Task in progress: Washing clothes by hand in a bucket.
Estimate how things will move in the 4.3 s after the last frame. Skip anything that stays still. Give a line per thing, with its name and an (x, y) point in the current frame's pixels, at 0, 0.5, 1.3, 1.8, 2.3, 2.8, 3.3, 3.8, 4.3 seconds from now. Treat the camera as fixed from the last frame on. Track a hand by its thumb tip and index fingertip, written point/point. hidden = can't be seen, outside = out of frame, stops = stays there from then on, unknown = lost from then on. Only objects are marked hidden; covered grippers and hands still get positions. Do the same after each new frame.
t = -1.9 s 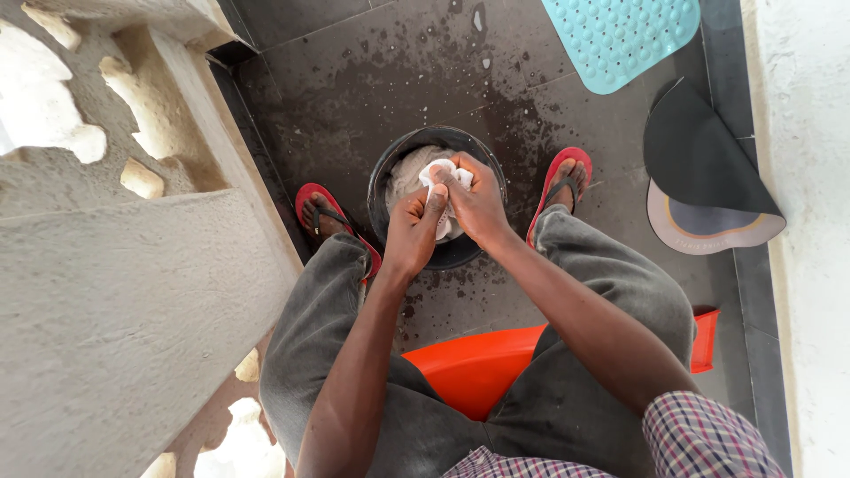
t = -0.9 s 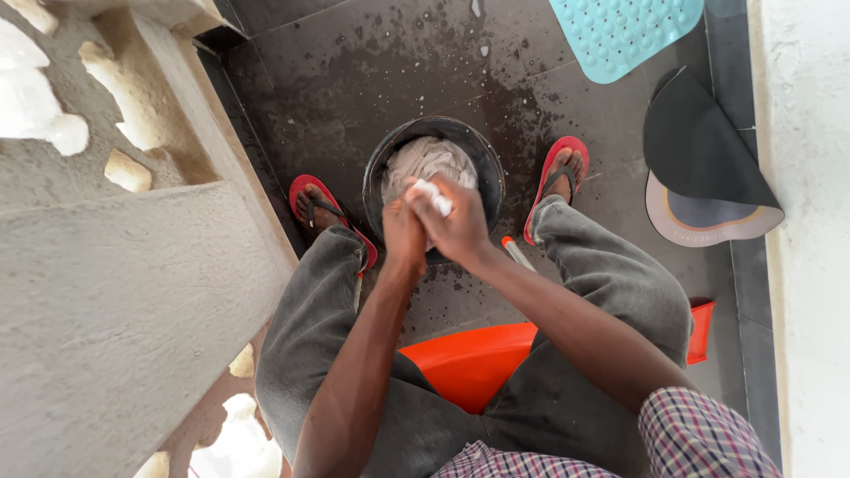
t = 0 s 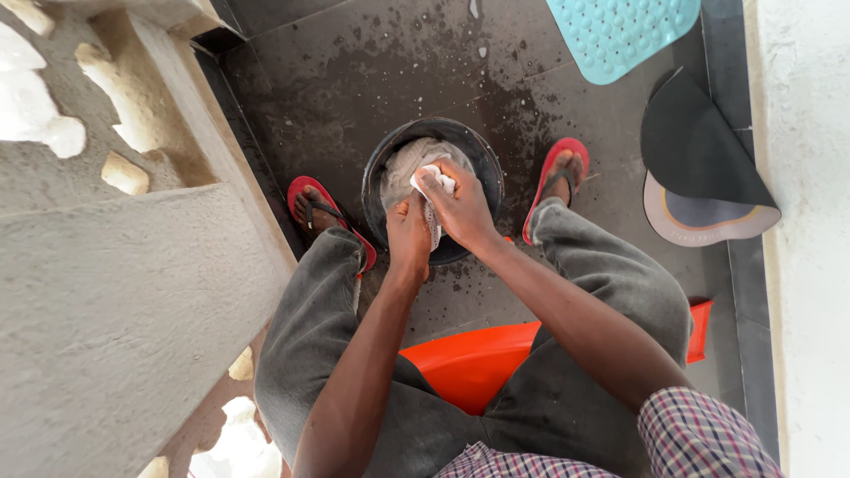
wet white cloth: (432, 194) (435, 186) (432, 191) (437, 189) (441, 191) (442, 214) (419, 218) (420, 209) (462, 189)
left hand: (417, 187)/(438, 208) (417, 184)/(431, 215) (416, 185)/(439, 205) (415, 185)/(433, 208) (416, 187)/(439, 196) (409, 191)/(428, 211) (397, 182)/(423, 200) (393, 183)/(420, 203) (437, 192)/(444, 207)
right hand: (422, 175)/(422, 183) (424, 173)/(423, 183) (417, 183)/(421, 185) (416, 178)/(420, 180) (439, 162)/(440, 164) (409, 210)/(421, 220) (424, 191)/(399, 185) (401, 200)/(405, 188) (466, 153)/(468, 154)

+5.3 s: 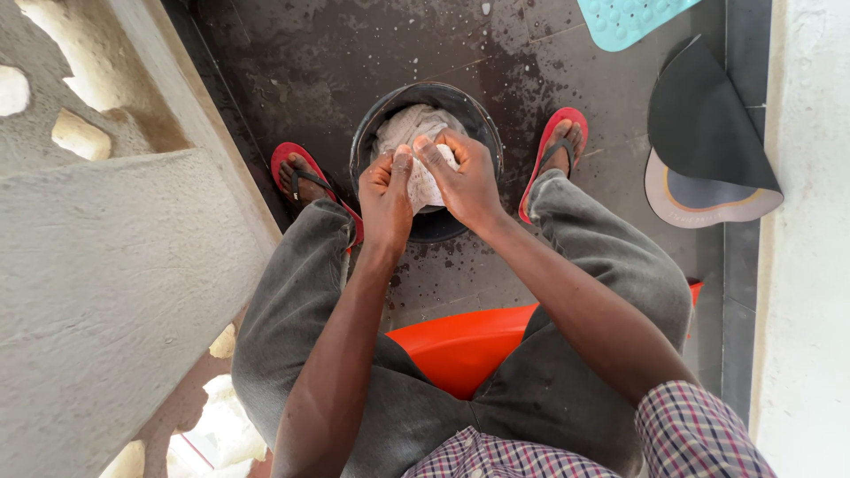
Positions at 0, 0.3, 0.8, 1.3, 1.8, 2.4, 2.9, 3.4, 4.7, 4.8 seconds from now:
wet white cloth: (426, 179) (425, 178) (441, 193) (433, 178) stops
left hand: (400, 148)/(420, 169) (400, 149)/(416, 175) (414, 156)/(421, 188) (414, 161)/(438, 183) (416, 163)/(435, 189) (413, 163)/(437, 185) stops
right hand: (419, 142)/(435, 170) (421, 142)/(436, 167) (425, 235)/(445, 244) (421, 143)/(432, 167) (414, 152)/(435, 173) (415, 151)/(432, 172) stops

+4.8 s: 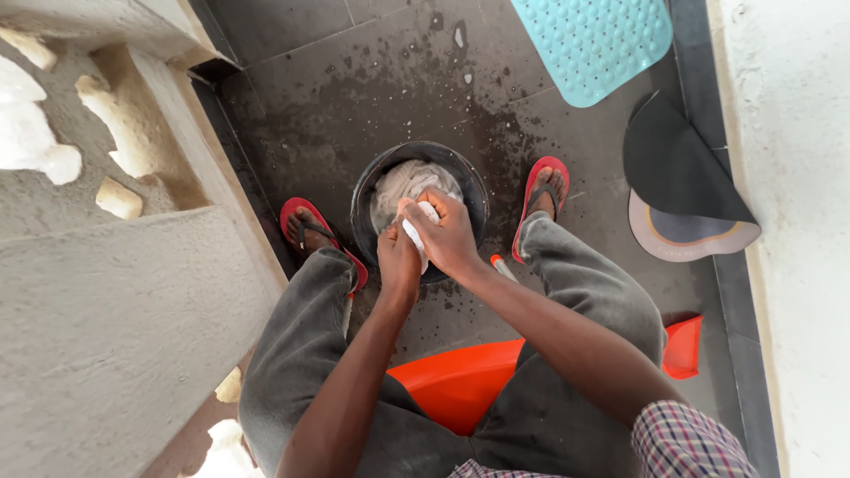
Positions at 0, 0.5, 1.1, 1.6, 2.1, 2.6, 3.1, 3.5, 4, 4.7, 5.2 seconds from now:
wet white cloth: (417, 228) (418, 229) (432, 218) (430, 204) (444, 195) (419, 227) (413, 219) (419, 226) (435, 198) (409, 231) (417, 231)
left hand: (404, 214)/(426, 231) (403, 214)/(427, 227) (411, 206)/(434, 226) (432, 208)/(430, 215) (436, 215)/(439, 222) (399, 200)/(419, 220) (410, 207)/(420, 203) (425, 223)/(432, 219) (424, 220)/(425, 216) (378, 212)/(400, 222) (407, 216)/(420, 222)
right hand: (407, 206)/(417, 221) (408, 203)/(419, 219) (428, 184)/(437, 204) (437, 166)/(445, 182) (470, 150)/(466, 153) (413, 222)/(406, 195) (402, 218)/(404, 204) (405, 241)/(390, 210) (424, 186)/(434, 175) (391, 218)/(401, 213) (416, 209)/(413, 219)

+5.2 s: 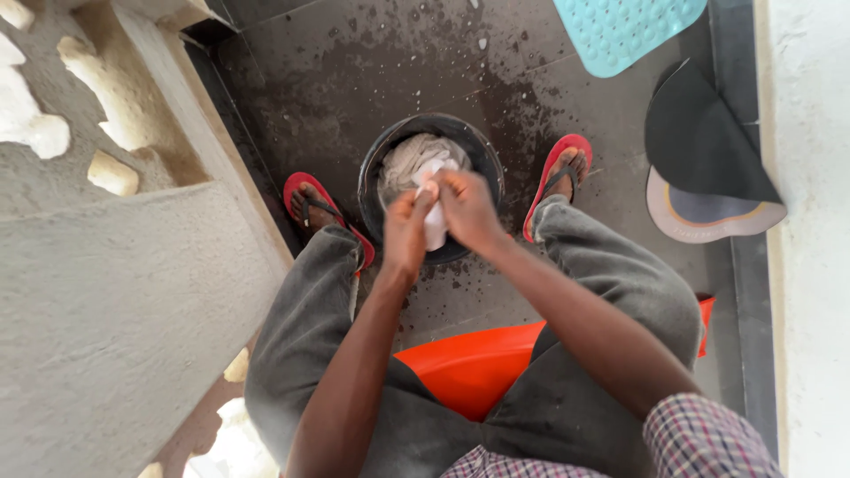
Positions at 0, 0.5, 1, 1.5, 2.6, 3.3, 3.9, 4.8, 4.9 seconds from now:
wet white cloth: (434, 206) (432, 194) (423, 199) (450, 169) (441, 174) (431, 187) stops
left hand: (424, 190)/(437, 196) (413, 175)/(427, 187) (384, 171)/(412, 190) (438, 178)/(441, 181) (407, 174)/(425, 196) (402, 172)/(426, 182) (402, 176)/(426, 181) (399, 174)/(420, 195) (398, 172)/(423, 194)
right hand: (434, 182)/(430, 192) (423, 186)/(427, 206) (408, 202)/(424, 194) (444, 146)/(450, 157) (409, 201)/(424, 215) (423, 172)/(421, 179) (421, 178)/(416, 184) (417, 185)/(411, 188) (417, 178)/(416, 180)

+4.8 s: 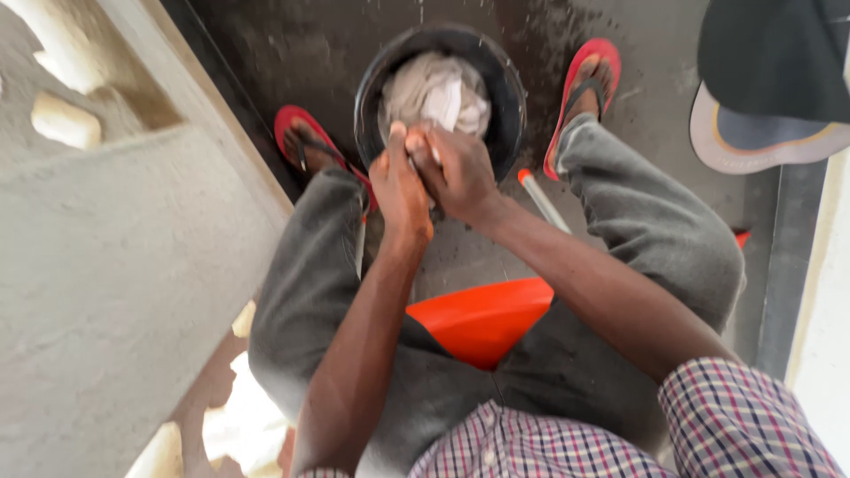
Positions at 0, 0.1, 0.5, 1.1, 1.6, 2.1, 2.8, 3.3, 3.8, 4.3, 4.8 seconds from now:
wet white cloth: (432, 143) (425, 143) (452, 125) (427, 129) (421, 160) (458, 117) (449, 115) (426, 150) (428, 149) (457, 114) (426, 139)
left hand: (390, 126)/(416, 150) (388, 124)/(419, 149) (427, 125)/(438, 162) (392, 127)/(403, 159) (392, 127)/(420, 143) (452, 137)/(455, 158) (434, 128)/(431, 138) (384, 129)/(396, 146) (397, 127)/(424, 141) (461, 149)/(452, 150) (385, 131)/(396, 165)
right hand: (410, 142)/(404, 144) (410, 132)/(409, 133) (464, 64)/(456, 72) (399, 154)/(405, 163) (403, 142)/(395, 135) (478, 55)/(471, 60) (462, 78)/(456, 102) (392, 168)/(412, 179) (417, 120)/(414, 127) (477, 60)/(461, 85) (395, 179)/(422, 191)

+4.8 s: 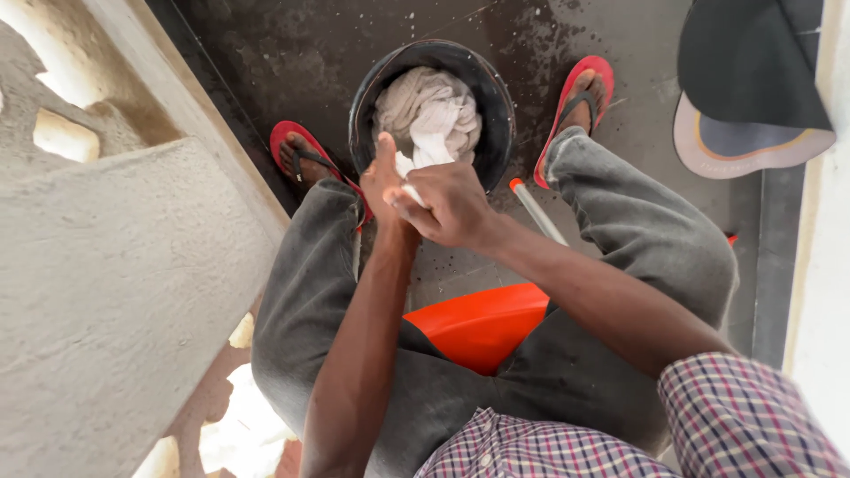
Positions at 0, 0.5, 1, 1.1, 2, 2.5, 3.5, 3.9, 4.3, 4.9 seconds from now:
wet white cloth: (424, 149) (418, 163) (435, 146) (439, 145) (460, 122) (441, 136) (430, 173) (437, 148) (431, 163) (429, 170)
left hand: (384, 142)/(395, 175) (381, 142)/(409, 168) (413, 138)/(435, 146) (421, 141)/(435, 154) (464, 162)/(456, 161) (433, 142)/(441, 159) (421, 153)/(444, 164) (446, 155)/(446, 166) (409, 141)/(427, 154) (412, 145)/(438, 165)
right hand: (394, 187)/(421, 199) (400, 169)/(413, 169) (427, 133)/(429, 136) (432, 126)/(437, 131) (474, 73)/(474, 91) (434, 123)/(438, 134) (430, 138)/(432, 141) (451, 112)/(468, 149) (422, 150)/(430, 161) (432, 137)/(424, 129)

